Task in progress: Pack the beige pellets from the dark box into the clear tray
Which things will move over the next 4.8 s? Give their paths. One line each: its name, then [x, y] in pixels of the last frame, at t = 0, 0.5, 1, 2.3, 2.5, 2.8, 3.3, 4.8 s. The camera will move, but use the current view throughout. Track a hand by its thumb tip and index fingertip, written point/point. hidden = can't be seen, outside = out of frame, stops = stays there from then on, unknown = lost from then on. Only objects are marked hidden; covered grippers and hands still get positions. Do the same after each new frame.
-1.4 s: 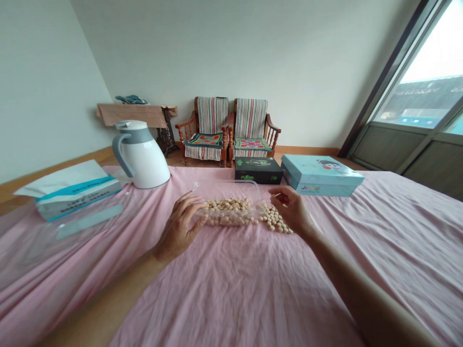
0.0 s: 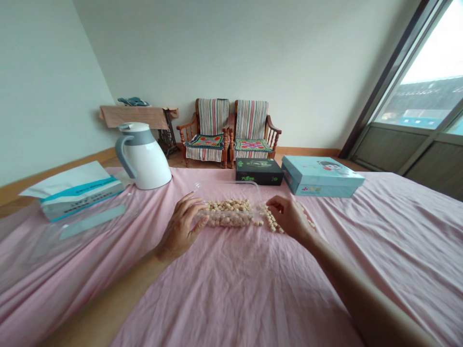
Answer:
right hand: [271, 208]/[267, 209] [273, 205]/[271, 204] [270, 210]/[267, 210] [269, 208]/[266, 211] [272, 198]/[269, 195] [277, 202]/[271, 200] [266, 204]/[264, 206] unknown

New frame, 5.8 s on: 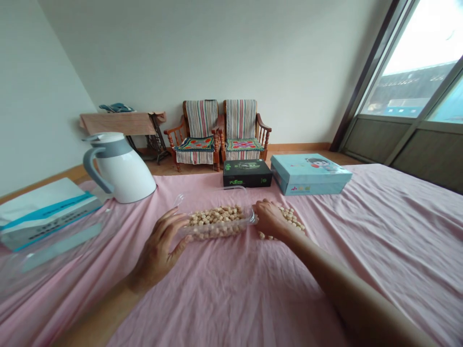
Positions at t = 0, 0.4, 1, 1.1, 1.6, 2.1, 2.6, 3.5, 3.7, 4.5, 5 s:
beige pellet: hidden hidden hidden hidden hidden hidden [250, 240] [250, 239] [259, 226] hidden hidden
left hand: [186, 237]/[190, 224] [187, 236]/[189, 218] [177, 222]/[186, 215] [176, 214]/[183, 205] [178, 219]/[185, 211] [178, 218]/[181, 208] [178, 217]/[183, 210] [178, 217]/[184, 212] stops
right hand: [257, 217]/[256, 221] [264, 209]/[257, 208] [266, 209]/[261, 207] [266, 202]/[261, 199] [229, 200]/[219, 196] [267, 224]/[261, 224] [266, 220]/[261, 221] [254, 239]/[254, 241] [263, 227]/[262, 229] [266, 224]/[264, 225] [261, 202]/[258, 198]

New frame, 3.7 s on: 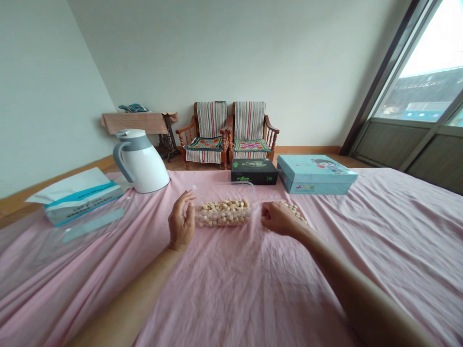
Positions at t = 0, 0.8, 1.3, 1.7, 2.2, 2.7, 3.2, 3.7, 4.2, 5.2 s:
right hand: [267, 218]/[265, 221] [270, 217]/[267, 218] [266, 195]/[263, 191] [268, 205]/[266, 206] [271, 199]/[265, 196] [270, 204]/[267, 206] [273, 208]/[268, 207] [269, 198]/[265, 198] [275, 201]/[271, 199] [274, 198]/[270, 196]

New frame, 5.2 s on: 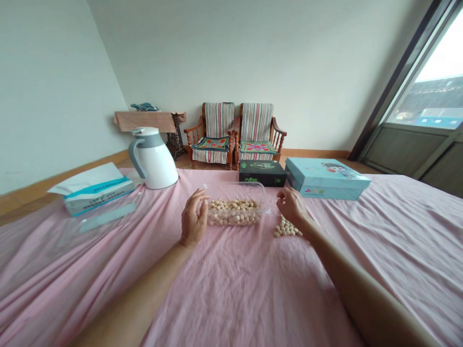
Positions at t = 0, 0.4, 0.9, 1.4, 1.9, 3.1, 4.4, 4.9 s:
right hand: [282, 200]/[278, 198] [271, 184]/[267, 183] [283, 207]/[280, 208] [275, 192]/[272, 189] [281, 219]/[276, 220] [285, 207]/[282, 206] [275, 191]/[271, 187] [283, 211]/[277, 211]

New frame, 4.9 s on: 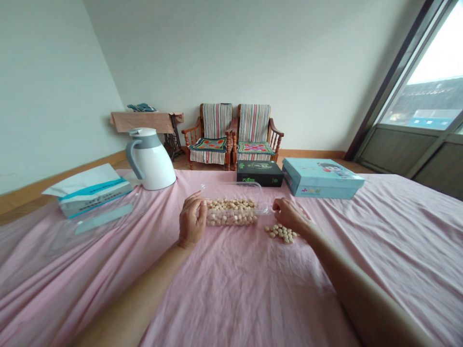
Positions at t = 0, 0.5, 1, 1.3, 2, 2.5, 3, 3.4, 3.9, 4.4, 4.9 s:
beige pellet: [267, 228] [267, 228] [267, 227] [273, 196] hidden hidden hidden hidden hidden hidden hidden
right hand: [280, 210]/[275, 211] [275, 198]/[269, 197] [273, 227]/[269, 230] [272, 199]/[270, 196] [287, 208]/[288, 211] [278, 213]/[273, 213] [273, 190]/[269, 186] [269, 213]/[268, 215] [273, 192]/[272, 189] [276, 211]/[274, 212] [278, 212]/[274, 213]

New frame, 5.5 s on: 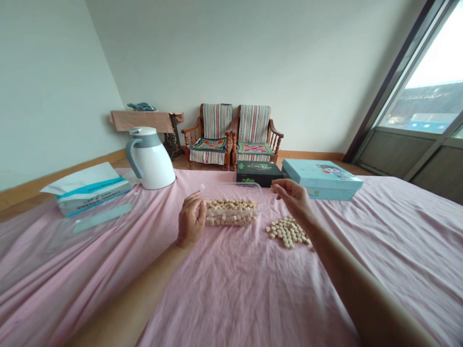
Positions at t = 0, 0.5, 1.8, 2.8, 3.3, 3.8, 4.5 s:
right hand: [277, 187]/[274, 185] [279, 221]/[274, 222] [279, 204]/[276, 202] [279, 217]/[277, 217] [275, 201]/[274, 204] [276, 234]/[271, 235] [281, 196]/[279, 197]

